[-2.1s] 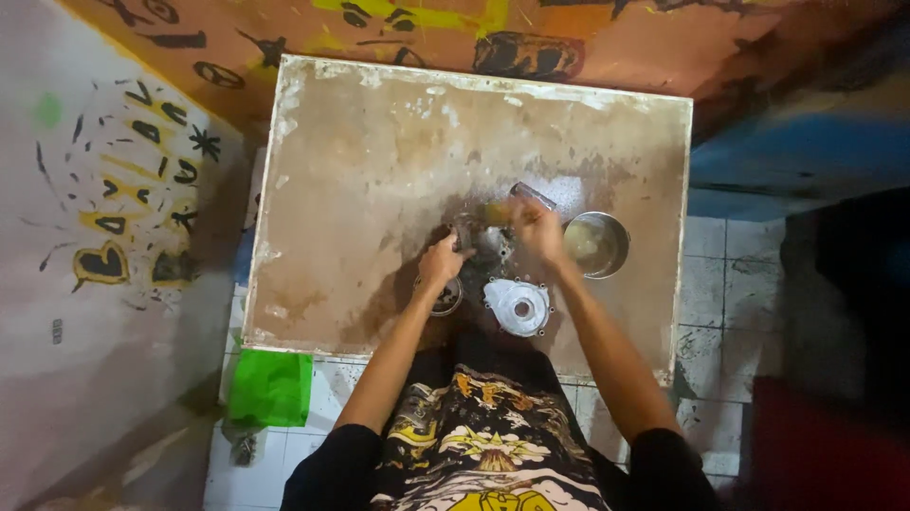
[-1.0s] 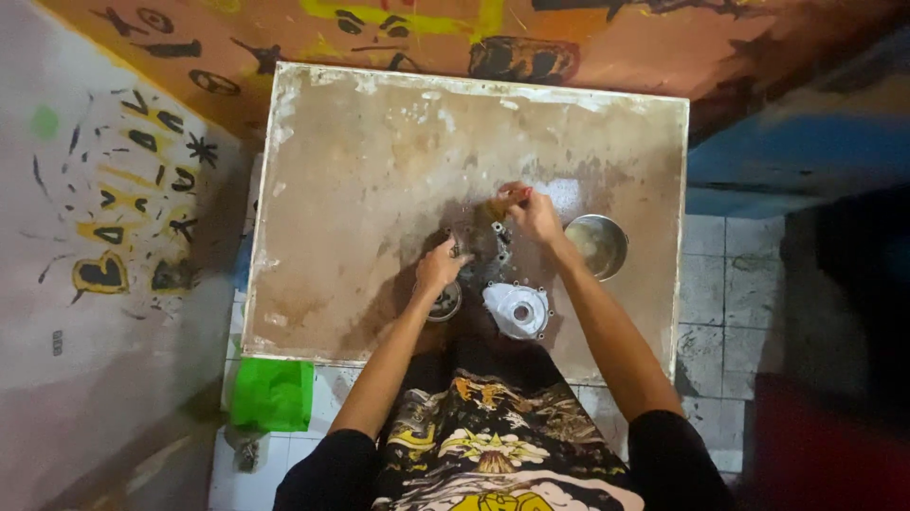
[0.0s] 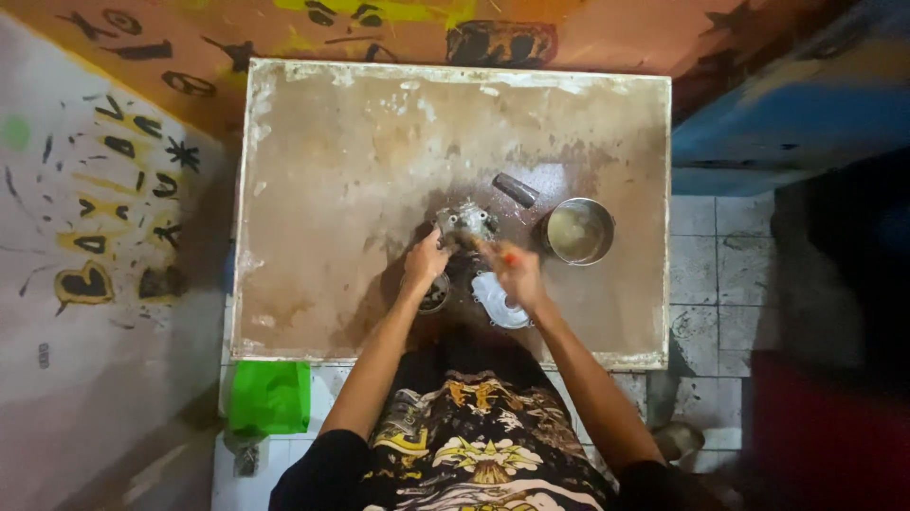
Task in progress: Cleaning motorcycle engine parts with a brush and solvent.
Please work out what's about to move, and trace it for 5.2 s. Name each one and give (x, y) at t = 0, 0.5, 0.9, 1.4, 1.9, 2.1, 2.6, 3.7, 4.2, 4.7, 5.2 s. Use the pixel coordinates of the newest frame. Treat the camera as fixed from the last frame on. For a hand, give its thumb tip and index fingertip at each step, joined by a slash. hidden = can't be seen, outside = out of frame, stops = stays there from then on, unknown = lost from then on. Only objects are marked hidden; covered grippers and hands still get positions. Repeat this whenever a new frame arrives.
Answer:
wooden paintbrush with red tip: (486, 248) (509, 231) (491, 250) (513, 229) (486, 249) (511, 226) (493, 244) (509, 234) (482, 249) (502, 248) (494, 258)
left hand: (458, 247)/(444, 234) (460, 247)/(445, 230) (460, 248)/(445, 230) (460, 248)/(448, 227) (459, 249)/(445, 230) (461, 248)/(446, 233) (461, 248)/(445, 232) (462, 248)/(448, 232) (457, 249)/(443, 231) (454, 247)/(440, 211) (457, 244)/(440, 210)
right hand: (497, 257)/(489, 250) (508, 237)/(507, 247) (499, 263)/(492, 254) (514, 231)/(507, 228) (485, 252)/(486, 244) (510, 224)/(506, 221) (492, 246)/(493, 243) (510, 228)/(503, 227) (517, 243)/(484, 245) (505, 248)/(499, 242) (493, 264)/(493, 259)

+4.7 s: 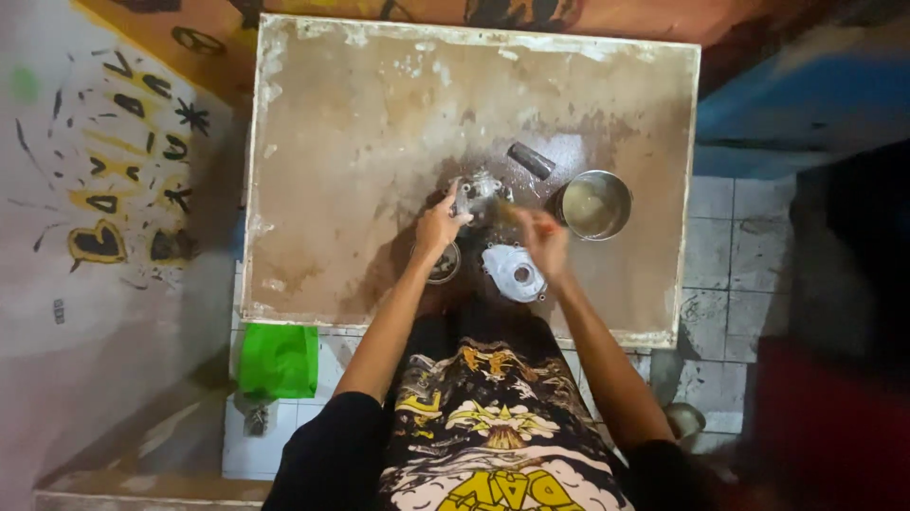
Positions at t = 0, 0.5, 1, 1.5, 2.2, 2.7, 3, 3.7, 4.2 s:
wooden paintbrush with red tip: (518, 216) (509, 226) (488, 268) (521, 223) (535, 228) (524, 234) (544, 212) (528, 204) (511, 218)
left hand: (468, 215)/(454, 178) (470, 213)/(454, 177) (469, 211)/(455, 177) (467, 210)/(454, 179) (465, 223)/(457, 187) (482, 212)/(496, 193) (491, 196)/(484, 170) (481, 220)/(482, 177) (483, 220)/(483, 180)
right hand: (520, 216)/(514, 209) (507, 232)/(507, 227) (483, 275)/(475, 262) (520, 214)/(515, 210) (532, 221)/(531, 220) (514, 234)/(513, 229) (537, 210)/(536, 205) (530, 205)/(526, 204) (512, 220)/(509, 215)

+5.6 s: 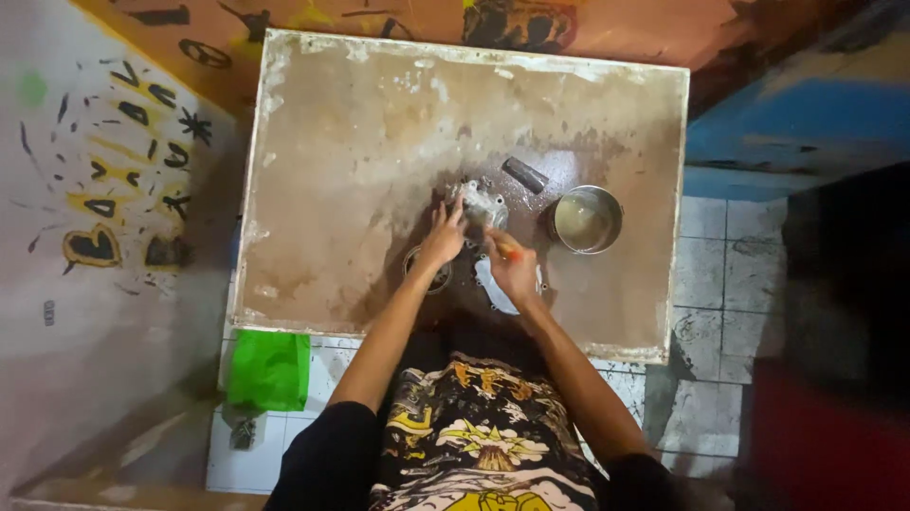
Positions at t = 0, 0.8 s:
wooden paintbrush with red tip: (492, 233) (500, 199)
right hand: (490, 240)/(491, 232) (511, 204)/(495, 195)

